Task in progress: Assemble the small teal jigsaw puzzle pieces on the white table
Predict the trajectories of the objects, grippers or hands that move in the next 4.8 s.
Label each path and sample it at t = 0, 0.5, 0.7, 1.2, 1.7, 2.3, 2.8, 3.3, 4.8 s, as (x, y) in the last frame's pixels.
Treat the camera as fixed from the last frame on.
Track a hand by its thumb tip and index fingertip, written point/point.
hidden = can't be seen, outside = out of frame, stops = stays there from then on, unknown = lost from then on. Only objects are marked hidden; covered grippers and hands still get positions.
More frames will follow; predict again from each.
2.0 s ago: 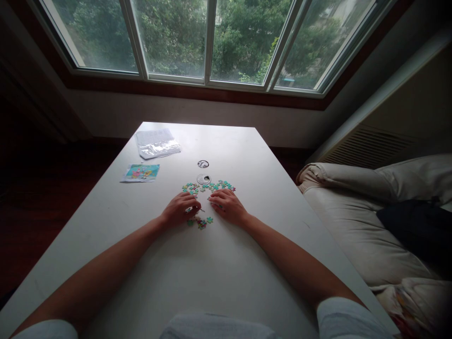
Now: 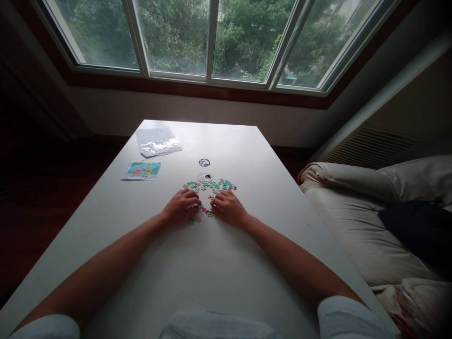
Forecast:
right hand: (214, 207)/(213, 207) (214, 207)/(212, 206) (208, 216)/(209, 210) (209, 212)/(207, 206) (212, 211)/(208, 208) (213, 212)/(210, 208) (216, 207)/(213, 207) (233, 191)/(228, 191) (212, 212)/(207, 213)

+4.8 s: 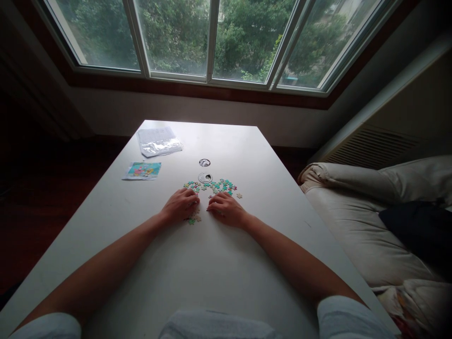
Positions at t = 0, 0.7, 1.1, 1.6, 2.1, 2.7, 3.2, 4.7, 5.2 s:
left hand: (197, 203)/(199, 204) (192, 203)/(197, 204) (194, 202)/(197, 202) (198, 216)/(197, 212) (199, 218)/(201, 212) (199, 214)/(199, 214) (200, 209)/(201, 212) (196, 201)/(196, 203) (199, 206)/(202, 205)
right hand: (212, 212)/(207, 213) (209, 215)/(204, 213) (209, 214)/(202, 211) (209, 211)/(205, 210) (212, 207)/(206, 204) (214, 203)/(210, 203) (213, 204)/(211, 204) (212, 206)/(210, 206) (211, 207)/(208, 207)

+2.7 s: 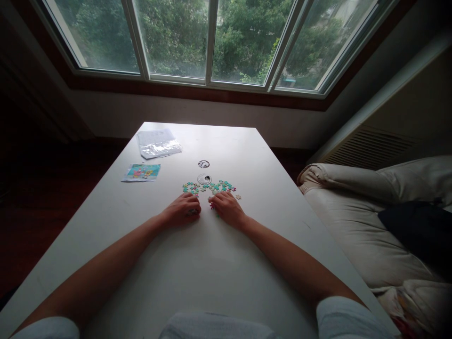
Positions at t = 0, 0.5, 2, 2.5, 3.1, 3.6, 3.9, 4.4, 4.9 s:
left hand: (198, 215)/(199, 215) (200, 210)/(201, 214) (195, 203)/(195, 205) (198, 207)/(201, 206) (190, 196)/(192, 197) (188, 193)/(191, 195) (186, 196)/(187, 198) (185, 206)/(184, 204) (185, 206)/(184, 207)
right hand: (214, 204)/(210, 204) (212, 205)/(210, 205) (212, 207)/(209, 208) (210, 209)/(207, 208) (207, 214)/(204, 206) (201, 234)/(192, 226) (201, 233)/(196, 226) (202, 233)/(193, 225) (204, 223)/(195, 218)

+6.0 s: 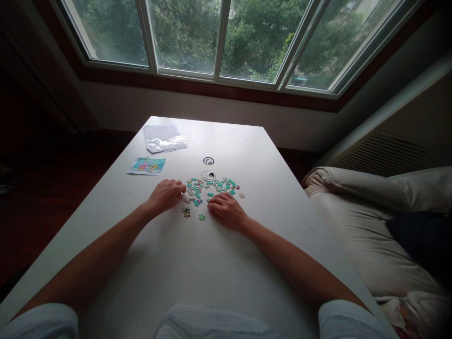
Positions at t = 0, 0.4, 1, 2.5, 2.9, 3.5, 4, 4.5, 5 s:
left hand: (183, 193)/(183, 195) (189, 200)/(187, 199) (182, 197)/(185, 198) (189, 205)/(186, 205) (187, 202)/(187, 203) (186, 203)/(189, 204) (189, 204)/(193, 206) (190, 196)/(191, 199) (193, 196)/(195, 186)
right hand: (211, 211)/(209, 210) (211, 210)/(209, 209) (201, 232)/(197, 225) (196, 226)/(190, 215) (197, 222)/(193, 218) (202, 213)/(202, 214) (234, 190)/(235, 191) (239, 194)/(240, 194) (241, 186)/(239, 185)

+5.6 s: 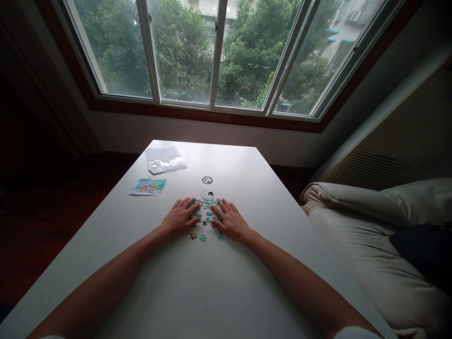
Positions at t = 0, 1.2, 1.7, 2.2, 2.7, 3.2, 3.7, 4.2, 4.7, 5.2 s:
left hand: (199, 219)/(201, 205) (197, 218)/(201, 208) (202, 232)/(208, 213) (200, 226)/(204, 209) (198, 221)/(203, 208) (184, 207)/(191, 205) (183, 208)/(191, 204) (187, 209)/(191, 203) stops
right hand: (212, 222)/(211, 205) (209, 222)/(205, 209) (222, 207)/(219, 201) (218, 213)/(215, 213) (214, 219)/(213, 217) (213, 221)/(210, 217) (214, 221)/(213, 217) (214, 222)/(212, 217) (214, 221)/(213, 216) (218, 212)/(218, 209)

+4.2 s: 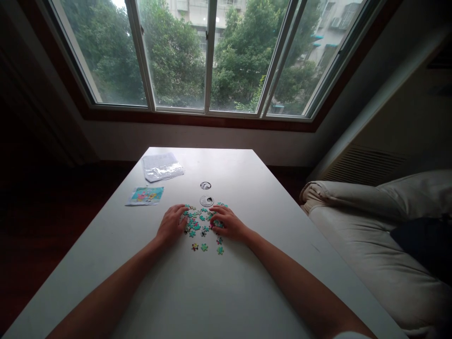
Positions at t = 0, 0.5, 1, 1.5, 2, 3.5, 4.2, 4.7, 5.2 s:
right hand: (214, 229)/(212, 225) (214, 228)/(213, 224) (218, 219)/(218, 216) (234, 206)/(234, 205) (224, 212)/(222, 204) (219, 218)/(216, 213) stops

